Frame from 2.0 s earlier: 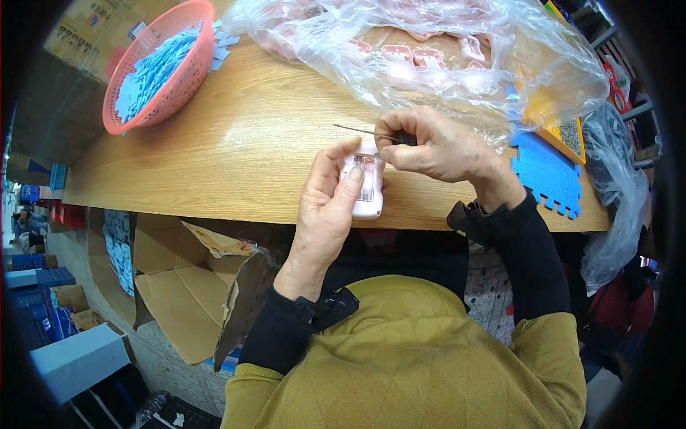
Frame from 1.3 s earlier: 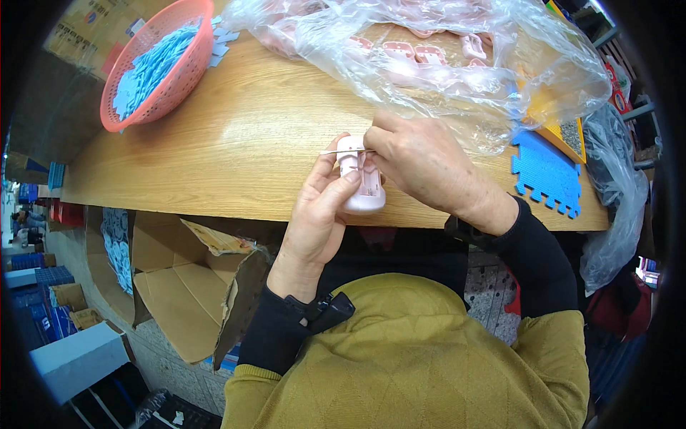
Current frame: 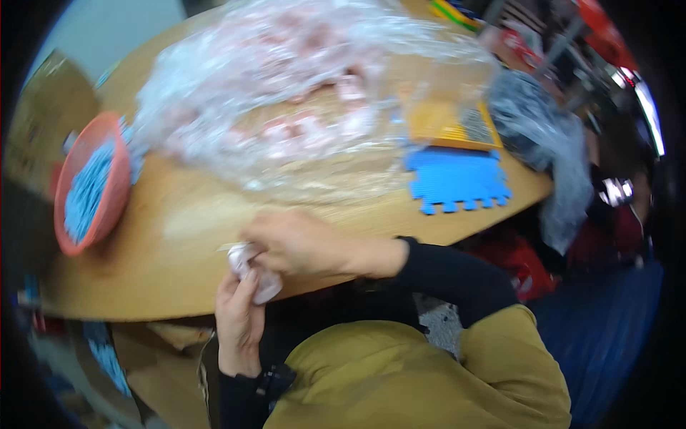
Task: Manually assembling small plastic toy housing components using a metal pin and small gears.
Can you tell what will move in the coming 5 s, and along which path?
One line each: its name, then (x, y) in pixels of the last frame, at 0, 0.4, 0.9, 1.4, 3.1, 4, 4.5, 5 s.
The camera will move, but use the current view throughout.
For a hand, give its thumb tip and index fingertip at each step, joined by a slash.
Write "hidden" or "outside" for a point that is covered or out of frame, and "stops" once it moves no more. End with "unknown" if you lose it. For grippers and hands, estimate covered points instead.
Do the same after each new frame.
pink plastic toy housing: (255, 272) (159, 367) (160, 358) (161, 348) stops
open cardboard box with torn flap: (171, 370) (171, 370) (171, 370) (170, 377) (171, 358) stops
left hand: (250, 273)/(251, 251) (161, 367)/(146, 361) (246, 330)/(229, 314) (239, 364)/(214, 355) (184, 330)/(193, 328) (185, 335)/(191, 330) (192, 340)/(197, 335) (185, 333)/(191, 329)
right hand: (262, 260)/(253, 240) (327, 119)/(322, 108) (332, 129)/(330, 119) (331, 97)/(328, 94) (246, 318)/(244, 305) (226, 318)/(230, 313) (209, 295)/(213, 297) (205, 287)/(210, 293)

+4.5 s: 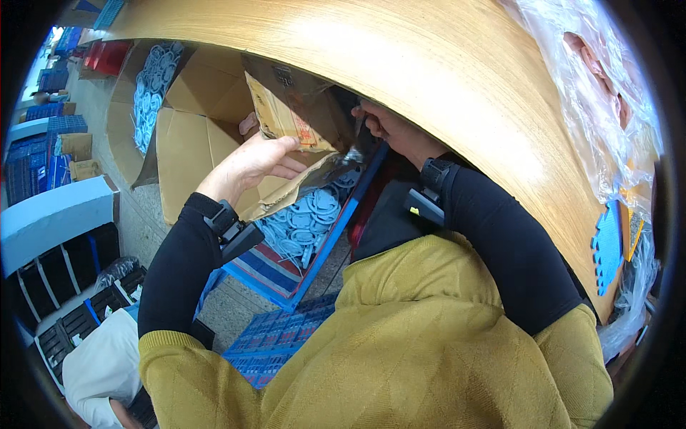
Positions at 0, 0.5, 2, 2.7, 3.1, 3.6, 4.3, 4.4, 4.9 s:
pink plastic toy housing: hidden hidden hidden hidden hidden hidden (580, 79) (577, 82) (602, 123)
small black-handled screwdriver: hidden hidden (334, 127) (324, 125) (359, 144) (447, 199) (596, 74) (601, 81) (632, 129)
open cardboard box with torn flap: (249, 134) (246, 135) (240, 128) (237, 127) (237, 135) (243, 157) (300, 146) stops
left hand: (298, 138)/(303, 137) (296, 125)/(301, 125) (315, 120)/(315, 130) (293, 141)/(290, 140) (322, 117)/(319, 125) (380, 88)/(383, 98) (491, 111)/(497, 81) (580, 137)/(592, 113) (613, 121)/(607, 106)
right hand: (360, 107)/(360, 112) (357, 95)/(353, 105) (319, 145)/(326, 117) (313, 141)/(316, 119) (334, 138)/(334, 110) (435, 225)/(414, 191) (592, 78)/(590, 75) (583, 72)/(590, 67) (620, 123)/(617, 101)

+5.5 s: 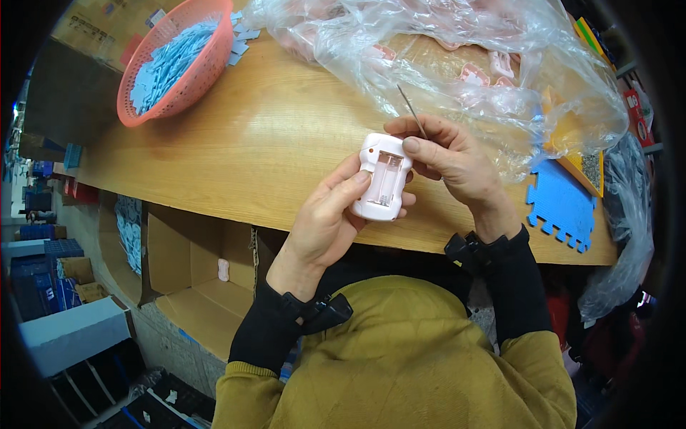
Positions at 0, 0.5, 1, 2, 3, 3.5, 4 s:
pink plastic toy housing: (383, 177) (379, 182) (382, 150) (370, 167) (391, 137) (372, 170) (384, 178)
small black-handled screwdriver: (422, 131) (423, 137) (431, 139) (426, 138) (422, 164) (437, 135) (410, 149)
left hand: (366, 172)/(389, 151) (363, 184)/(381, 150) (368, 181)/(355, 119) (352, 158)/(367, 129) (398, 182)/(386, 98) (359, 153)/(375, 138) (373, 164)/(379, 138)
right hand: (406, 141)/(387, 131) (407, 150)/(385, 132) (416, 125)/(397, 122) (402, 134)/(390, 140) (395, 166)/(394, 139) (418, 144)/(404, 132) (396, 163)/(396, 144)

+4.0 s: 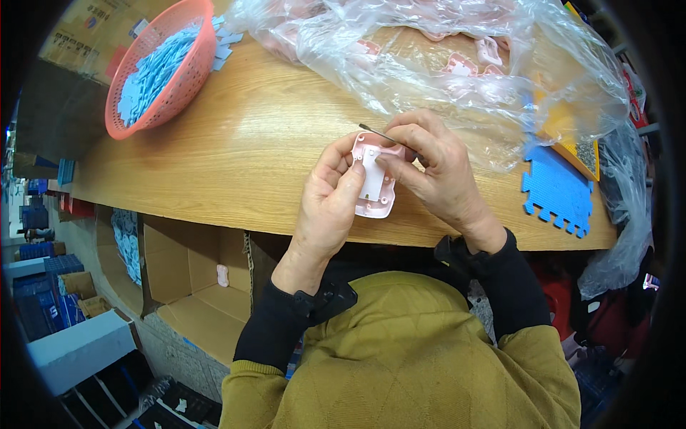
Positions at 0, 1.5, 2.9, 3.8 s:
pink plastic toy housing: (374, 175) (374, 171) (362, 148) (362, 148)
small black-handled screwdriver: (399, 144) (377, 131) (398, 139) (392, 133)
left hand: (362, 162)/(367, 135) (360, 157)/(364, 133) (333, 118)/(360, 108) (375, 159)/(355, 103)
right hand: (385, 159)/(384, 140) (381, 146)/(383, 134) (369, 168)/(377, 115) (375, 139)/(377, 129)

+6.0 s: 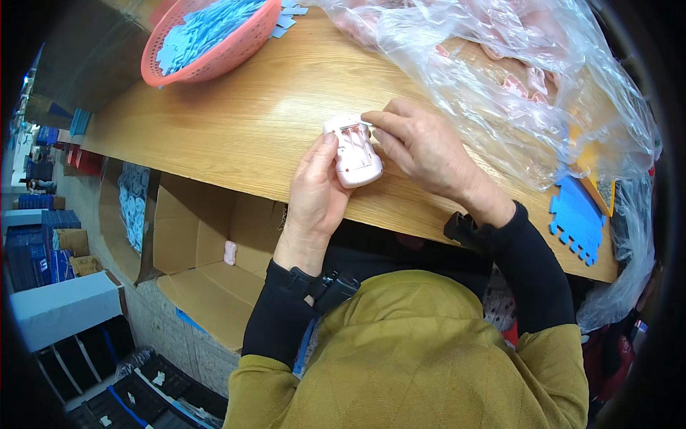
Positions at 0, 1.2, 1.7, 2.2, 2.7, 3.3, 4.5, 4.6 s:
pink plastic toy housing: (353, 150) (354, 128) (344, 128) (346, 135) (373, 131) (388, 130) (396, 163) (396, 163)
small black-handled screwdriver: (375, 127) hidden (358, 125) (400, 123) (428, 145) (430, 127) (428, 164) (427, 166)
small metal battery contact: hidden hidden hidden (374, 111) (396, 135) (412, 132) hidden hidden
left hand: (324, 132)/(347, 121) (352, 130)/(346, 106) (333, 125)/(335, 101) (324, 128)/(340, 114) (390, 143)/(392, 118) (408, 145)/(416, 128) (378, 151)/(378, 120) (378, 152)/(378, 120)
right hand: (378, 133)/(370, 116) (373, 139)/(367, 121) (366, 131)/(350, 115) (401, 127)/(392, 118) (431, 146)/(412, 140) (418, 130)/(410, 143) (426, 164)/(411, 137) (426, 166)/(410, 140)

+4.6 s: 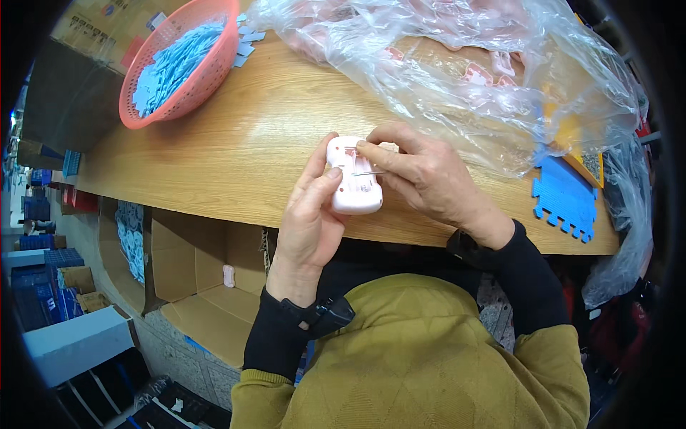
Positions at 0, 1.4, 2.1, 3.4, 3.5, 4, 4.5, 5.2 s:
pink plastic toy housing: (355, 175) (347, 182) (354, 185) (356, 193) (356, 191) (354, 193) (351, 190) (341, 211)
small black-handled screwdriver: (386, 173) (372, 148) (378, 151) (371, 161) (370, 162) (370, 165) (375, 146) (346, 183)
left hand: (332, 168)/(334, 136) (332, 178)/(336, 145) (338, 181)/(345, 145) (346, 187)/(351, 154) (335, 180)/(352, 168) (337, 187)/(352, 169) (337, 186)/(347, 168) (328, 200)/(340, 176)
right hand: (386, 173)/(363, 151) (364, 161)/(353, 149) (363, 165)/(356, 151) (359, 170)/(357, 154) (359, 169)/(357, 154) (355, 172)/(352, 155) (358, 167)/(355, 144) (358, 194)/(357, 176)

